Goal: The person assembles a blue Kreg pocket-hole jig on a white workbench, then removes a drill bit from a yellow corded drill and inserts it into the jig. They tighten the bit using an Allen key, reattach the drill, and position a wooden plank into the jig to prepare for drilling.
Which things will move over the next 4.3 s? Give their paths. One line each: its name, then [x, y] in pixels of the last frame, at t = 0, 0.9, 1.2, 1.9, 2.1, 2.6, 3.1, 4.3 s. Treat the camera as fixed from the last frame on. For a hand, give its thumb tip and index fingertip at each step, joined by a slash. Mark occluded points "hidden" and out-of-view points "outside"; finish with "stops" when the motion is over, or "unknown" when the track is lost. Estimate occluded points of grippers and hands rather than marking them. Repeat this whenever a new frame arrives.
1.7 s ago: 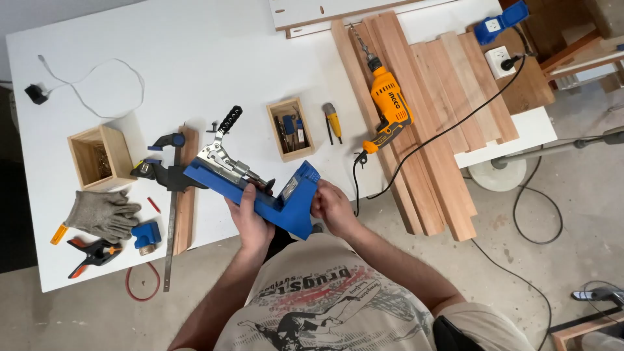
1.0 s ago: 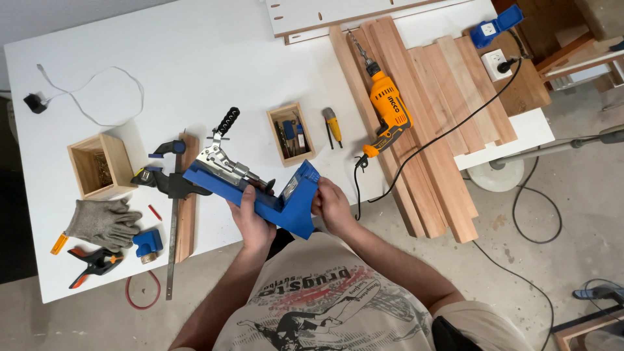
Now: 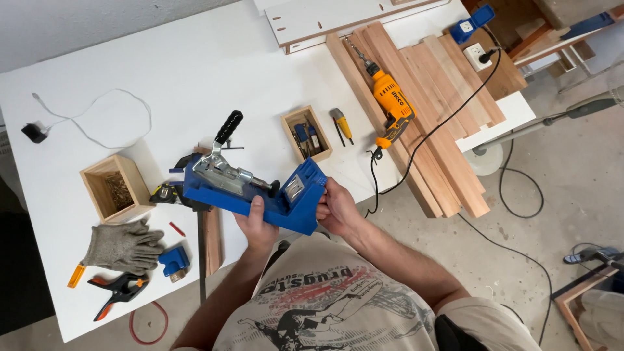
blue pocket-hole jig: [253, 193] [262, 201] [291, 220] [220, 203] [190, 219] [196, 275] [254, 270] [259, 231]
left hand: [259, 195]/[237, 176] [267, 222]/[228, 181] [288, 253]/[273, 195] [209, 203]/[224, 184] [176, 228]/[198, 202] [199, 285]/[207, 251] [260, 271]/[259, 243] [262, 240]/[255, 223]
right hand: [317, 178]/[326, 193] [355, 177]/[341, 167] [311, 188]/[302, 190] [327, 207]/[333, 190] [324, 197]/[341, 167] [273, 277]/[248, 248] [326, 212]/[336, 181] [333, 211]/[336, 229]

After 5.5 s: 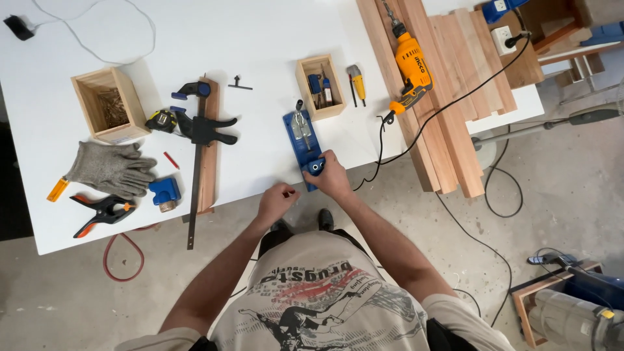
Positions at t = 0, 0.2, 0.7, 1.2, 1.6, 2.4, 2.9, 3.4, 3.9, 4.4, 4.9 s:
blue pocket-hole jig: [305, 148] [304, 140] [308, 137] stops
black and blue bar clamp: [202, 133] [202, 133] [202, 133] [202, 133] [200, 124] [291, 187] [345, 212] [336, 194] [321, 182] [318, 189] [314, 188]
left hand: [299, 190]/[293, 191] [297, 193]/[292, 191] [291, 185]/[288, 183] [297, 154]/[297, 149] [208, 128]/[181, 131] [273, 197]/[266, 181] [365, 231]/[343, 185] [343, 199]/[339, 191] [330, 192]/[328, 180] [326, 166]/[320, 139] [310, 162]/[318, 143]
right hand: [304, 174]/[322, 159] [300, 165]/[319, 149] [306, 159]/[328, 137] [340, 134]/[338, 138] [336, 123]/[334, 126] [317, 212]/[309, 177] [329, 216]/[335, 198] [332, 199]/[337, 193] [315, 196]/[319, 190] [316, 199]/[317, 202] [312, 198]/[313, 199]

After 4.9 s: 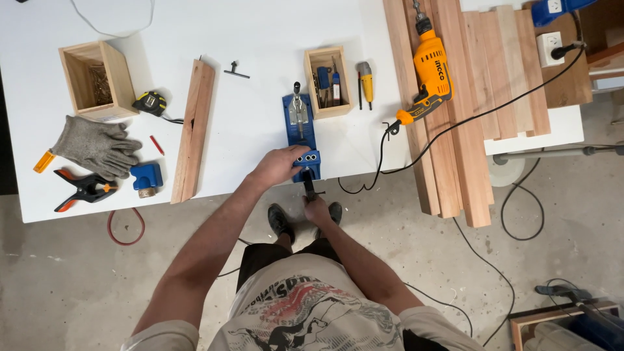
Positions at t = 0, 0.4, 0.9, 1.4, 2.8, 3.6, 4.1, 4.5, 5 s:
left hand: [298, 168]/[310, 149] [300, 168]/[309, 149] [301, 168]/[309, 149] [302, 167]/[310, 148] [302, 168]/[310, 149] [339, 145]/[336, 128] [370, 107]/[359, 100] [242, 66]/[242, 55] [239, 77]/[237, 75]
right hand: [306, 199]/[307, 200] [309, 200]/[303, 194] [305, 206]/[304, 210] [292, 200]/[308, 205] [337, 199]/[336, 199] [388, 150]/[389, 155] [413, 145]/[414, 151] [404, 125]/[401, 129] [368, 113]/[367, 112]

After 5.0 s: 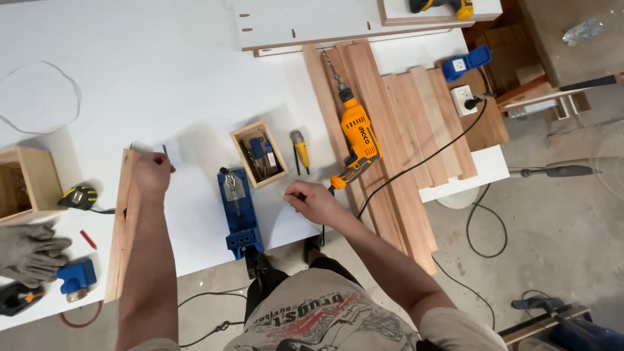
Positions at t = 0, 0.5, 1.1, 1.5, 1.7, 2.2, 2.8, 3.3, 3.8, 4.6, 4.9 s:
yellow corded drill: [359, 137] [359, 137] [359, 138] [356, 169] [340, 205] [329, 259] [322, 275] [321, 276] [324, 271] [350, 241] [351, 231]
T-shaped chuck key: [166, 153] [335, 145] [380, 166] [373, 176] [368, 183] [350, 210] [336, 216] hidden hidden hidden hidden
left hand: [168, 162]/[167, 160] [342, 127]/[336, 135] [383, 112]/[355, 116] [373, 132]/[366, 127] [362, 175]/[346, 159] [350, 251]/[328, 222] [347, 260]/[329, 234] [345, 264]/[327, 236] [351, 260]/[330, 234] [381, 225]/[358, 206] [381, 214]/[359, 196]
right hand: [288, 196]/[288, 195] [342, 152]/[339, 142] [377, 168]/[374, 169] [387, 212]/[381, 216] [398, 202]/[387, 205] [348, 196]/[346, 193] [320, 191]/[340, 199] [344, 194]/[351, 193] [347, 247]/[331, 233] [358, 170]/[367, 170] [358, 176]/[364, 170]

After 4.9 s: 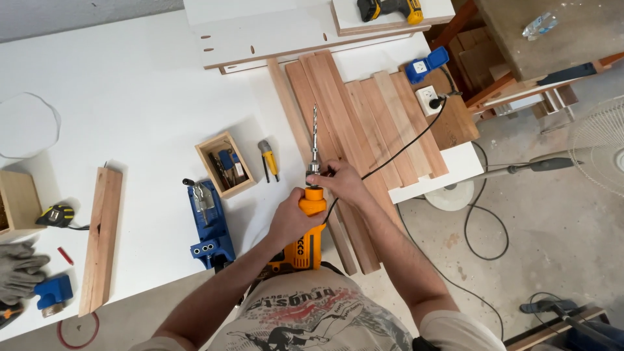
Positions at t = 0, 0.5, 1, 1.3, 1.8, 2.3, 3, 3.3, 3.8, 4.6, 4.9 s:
yellow corded drill: [306, 234] [309, 235] [326, 149] [329, 146] [326, 144] [319, 145] stops
steel drill bit: [315, 134] [325, 129] [372, 163] [360, 187] [344, 179] [246, 208] [144, 290] [153, 284] [160, 284] [94, 297] outside
T-shaped chuck key: hidden hidden hidden hidden hidden [276, 202] [244, 206] stops
black Allen key: [303, 207] [303, 207] [303, 207] [303, 207] [303, 207] [300, 207] [295, 208] [301, 203] [160, 298] outside outside
left hand: [327, 214]/[310, 198] [330, 218]/[314, 200] [341, 123]/[317, 118] [337, 118]/[316, 119] [324, 121]/[317, 126] [247, 218]/[248, 211] [127, 294]/[142, 274] [129, 294]/[141, 274] [137, 297]/[147, 275] [59, 322]/[61, 299] outside
right hand: [307, 179]/[317, 174] [317, 141]/[312, 146] [367, 181]/[360, 190] [358, 204]/[352, 213] [353, 193]/[348, 200] [277, 202]/[273, 201] [301, 207]/[307, 203] [306, 203]/[314, 201] [187, 283]/[177, 276] outside outside

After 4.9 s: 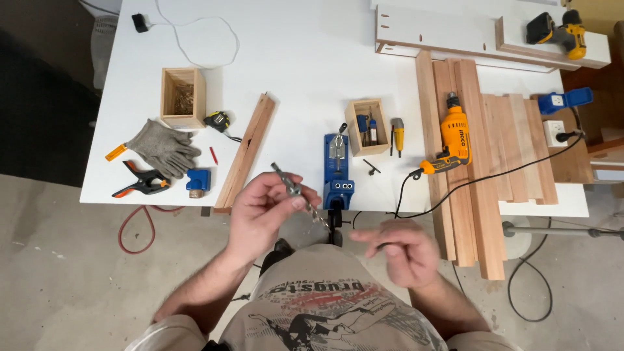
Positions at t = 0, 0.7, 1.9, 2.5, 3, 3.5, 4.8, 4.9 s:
steel drill bit: [299, 196] [304, 226] [330, 198] [327, 191] [325, 186] [322, 170] [366, 155] [364, 155]
black Allen key: [385, 245] [320, 213] [329, 209] [331, 210] [332, 210] hidden [374, 179] [374, 179]
left hand: [302, 201]/[301, 179] [305, 225]/[309, 206] [316, 201]/[336, 191] [326, 208]/[334, 209] [316, 188]/[325, 202] [324, 168]/[327, 159] [336, 145]/[324, 144] [349, 144]/[335, 125]
right hand: [389, 247]/[377, 241] [330, 213]/[326, 209] [326, 215]/[316, 226] [325, 220]/[321, 240] [324, 210]/[326, 231] [370, 190]/[370, 191] [367, 135]/[367, 135] [363, 140]/[365, 139]

